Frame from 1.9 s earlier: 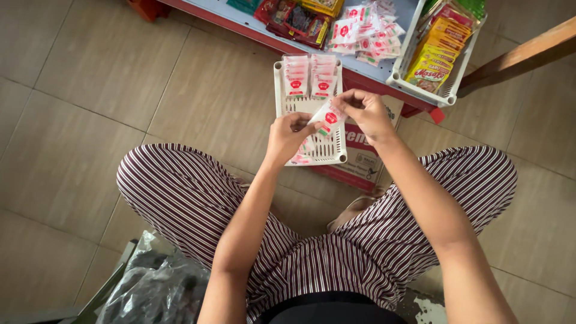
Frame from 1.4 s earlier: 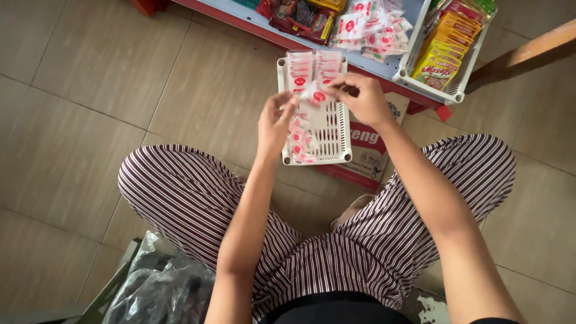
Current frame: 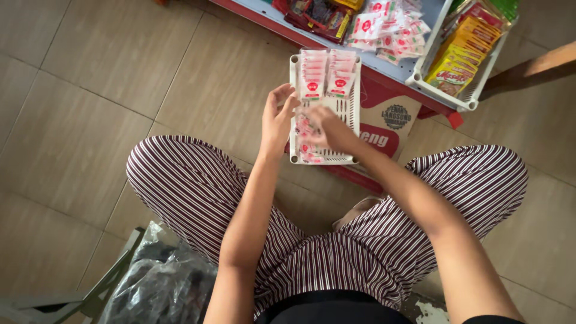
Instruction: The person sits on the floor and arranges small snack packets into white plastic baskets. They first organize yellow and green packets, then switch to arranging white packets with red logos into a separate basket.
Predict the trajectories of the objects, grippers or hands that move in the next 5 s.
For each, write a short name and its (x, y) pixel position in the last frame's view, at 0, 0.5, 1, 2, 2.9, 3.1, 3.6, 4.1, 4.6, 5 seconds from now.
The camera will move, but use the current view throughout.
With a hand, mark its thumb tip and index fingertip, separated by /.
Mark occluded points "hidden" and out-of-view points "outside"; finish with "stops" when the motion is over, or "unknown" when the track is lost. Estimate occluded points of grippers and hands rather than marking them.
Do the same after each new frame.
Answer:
white sachet with red logo: hidden (326, 111) (348, 105) (341, 86) stops
white sachet with red logo: hidden hidden hidden hidden hidden hidden hidden (313, 136) (335, 104) (329, 102)
left hand: (293, 97)/(289, 86) (299, 99)/(299, 93) (331, 116)/(330, 117) (315, 107)/(318, 104) (316, 108)/(318, 104) (315, 109)/(318, 105) (310, 104)/(313, 99) (300, 97)/(304, 93) (327, 115)/(321, 102) (328, 109)/(331, 103)
right hand: (304, 139)/(304, 110) (327, 113)/(325, 114) (355, 105)/(352, 101) (336, 99)/(347, 81) (338, 99)/(358, 77) (338, 98)/(359, 74) (337, 101)/(362, 68) (314, 143)/(314, 115) (335, 110)/(342, 103) (348, 110)/(355, 86)

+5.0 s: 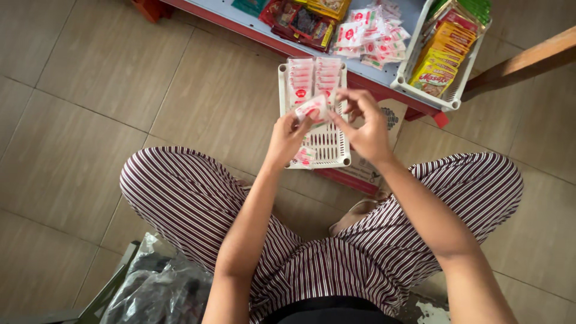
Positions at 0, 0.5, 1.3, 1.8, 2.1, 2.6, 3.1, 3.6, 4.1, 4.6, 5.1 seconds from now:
white sachet with red logo: (312, 110) (324, 119) (300, 99) stops
white sachet with red logo: (299, 128) (299, 128) (299, 128) (299, 128) (299, 128) (299, 128) (299, 128) (299, 128) (298, 128) (311, 121) (321, 118)
left hand: (313, 117)/(316, 111) (333, 132)/(329, 128) (277, 107)/(279, 97) (282, 113)/(283, 93) (289, 121)/(284, 90) (295, 114)/(278, 84) (296, 115)/(277, 83) (295, 116)/(276, 83) (282, 109)/(272, 91) (298, 126)/(299, 128) (319, 123)/(318, 114)
right hand: (330, 117)/(335, 94) (337, 113)/(338, 111) (310, 98)/(311, 98) (303, 117)/(318, 78) (302, 112)/(313, 76) (302, 112)/(312, 75) (301, 108)/(311, 77) (308, 110)/(319, 77) (302, 147)/(300, 124) (312, 136)/(313, 129) (331, 122)/(330, 115)

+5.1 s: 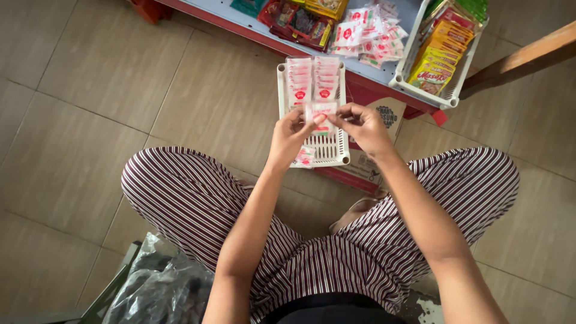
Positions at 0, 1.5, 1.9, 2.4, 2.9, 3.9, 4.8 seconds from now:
white sachet with red logo: (321, 116) (303, 102) (303, 98) stops
white sachet with red logo: (304, 157) (304, 157) (304, 157) (304, 157) (306, 154) (335, 109) (331, 94)
left hand: (319, 120)/(318, 111) (275, 104)/(289, 104) (290, 103)/(301, 109) (281, 105)/(291, 102) (275, 101)/(292, 96) (325, 119)/(324, 115) (308, 113)/(303, 95)
right hand: (331, 119)/(330, 112) (310, 110)/(315, 106) (308, 109)/(316, 105) (308, 111)/(320, 104) (305, 170)/(299, 143) (337, 118)/(338, 106) (327, 105)/(349, 71)

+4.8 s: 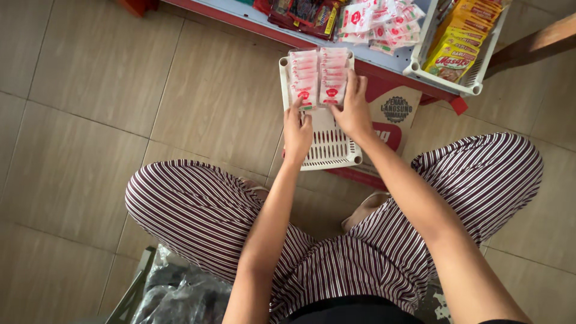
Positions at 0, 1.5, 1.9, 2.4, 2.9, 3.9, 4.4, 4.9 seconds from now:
bunch of white sachets: hidden (394, 37) (401, 26) (419, 49) (360, 99) (300, 98) (273, 87) (275, 86)
white sachet with red logo: hidden hidden hidden hidden hidden (355, 79) (336, 94) (336, 94)
left hand: (307, 115)/(301, 95) (344, 95)/(338, 57) (343, 91)/(333, 60) (350, 80)/(343, 50) (350, 119)/(339, 94) (300, 116)/(283, 94) (275, 101)/(254, 84) (277, 100)/(256, 84)
right hand: (328, 105)/(350, 67) (384, 58)/(402, 1) (409, 41)/(411, 4) (421, 57)/(432, 29) (376, 106)/(373, 80) (367, 87)/(367, 79) (341, 97)/(344, 91) (335, 107)/(349, 67)

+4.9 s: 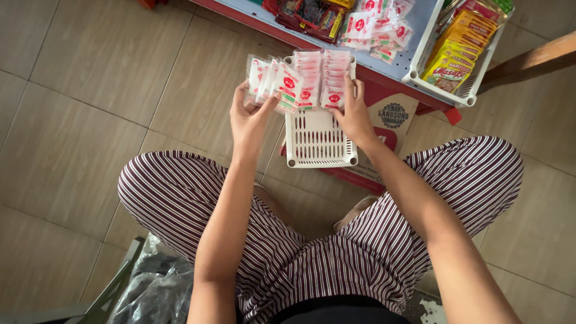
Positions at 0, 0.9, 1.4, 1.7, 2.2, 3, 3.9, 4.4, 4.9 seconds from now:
bunch of white sachets: (275, 84) (272, 84) (305, 91) (310, 96) (274, 72) (276, 77) stops
white sachet with red logo: hidden hidden (328, 95) (339, 95) (351, 83) (334, 101) stops
left hand: (276, 97)/(257, 80) (274, 97)/(255, 81) (310, 111)/(293, 90) (314, 117)/(301, 92) (275, 91)/(260, 78) (278, 92)/(264, 81) stops
right hand: (331, 110)/(346, 73) (330, 111)/(340, 73) (332, 109)/(332, 97) (337, 108)/(335, 95) (348, 94)/(353, 87) (336, 110)/(336, 83) (342, 118)/(323, 91) (336, 121)/(319, 101) (337, 121)/(322, 100)

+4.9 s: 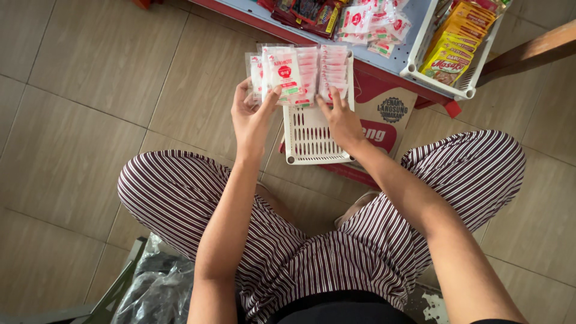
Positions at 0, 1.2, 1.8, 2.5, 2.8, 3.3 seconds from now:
bunch of white sachets: (275, 75) (309, 97) (257, 71) (257, 73) stops
white sachet with red logo: hidden (329, 101) (302, 103) stops
left hand: (277, 90)/(263, 78) (306, 111)/(300, 99) (257, 84)/(246, 77) (258, 86)/(250, 79) stops
right hand: (335, 115)/(319, 94) (332, 99)/(330, 89) (307, 105)/(309, 96) (304, 113)/(303, 80) (304, 112)/(288, 91) (308, 112)/(287, 89)

